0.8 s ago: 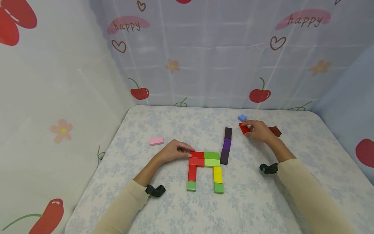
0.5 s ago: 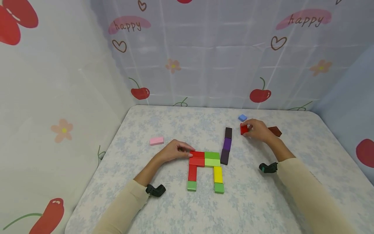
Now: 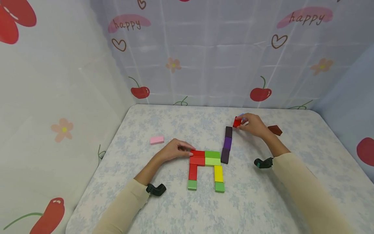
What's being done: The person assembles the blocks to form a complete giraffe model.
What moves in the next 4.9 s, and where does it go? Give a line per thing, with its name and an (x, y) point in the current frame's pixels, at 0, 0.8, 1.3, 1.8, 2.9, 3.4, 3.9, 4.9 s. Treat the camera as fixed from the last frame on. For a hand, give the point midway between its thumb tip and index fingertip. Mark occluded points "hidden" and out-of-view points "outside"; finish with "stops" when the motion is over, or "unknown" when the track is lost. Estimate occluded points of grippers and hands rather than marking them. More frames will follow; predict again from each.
red rectangular block: (237, 122) (231, 121) stops
small blue block: (243, 117) (243, 117) (243, 117) (243, 117) (243, 117) (241, 117) (239, 116) (231, 114)
right hand: (239, 124) (233, 121) (232, 120) (232, 121) (244, 113) (242, 116) (243, 114) (235, 113)

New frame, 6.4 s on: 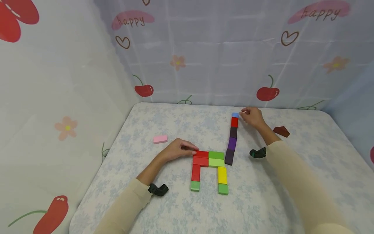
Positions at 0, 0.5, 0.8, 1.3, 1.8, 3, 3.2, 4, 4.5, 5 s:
brown angular block: (282, 131) (281, 131) (281, 131) (281, 130) (281, 130) (264, 124) (260, 123) (248, 117) (246, 116) (245, 116)
right hand: (243, 112) (256, 116) (266, 120) (281, 128) (284, 130) (267, 125) (264, 123) (252, 117) stops

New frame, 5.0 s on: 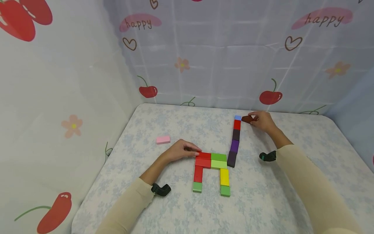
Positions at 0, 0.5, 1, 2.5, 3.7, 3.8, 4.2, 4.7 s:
left hand: (201, 154) (201, 153) (201, 153) (201, 153) (174, 135) (172, 136) (165, 140) (172, 143)
right hand: (252, 119) (251, 118) (257, 120) (236, 163) stops

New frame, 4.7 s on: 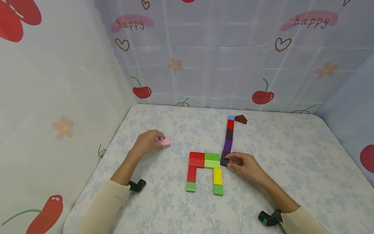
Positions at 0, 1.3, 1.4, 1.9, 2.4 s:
pink rectangular block: (164, 142) (182, 156) stops
left hand: (166, 143) (184, 157) stops

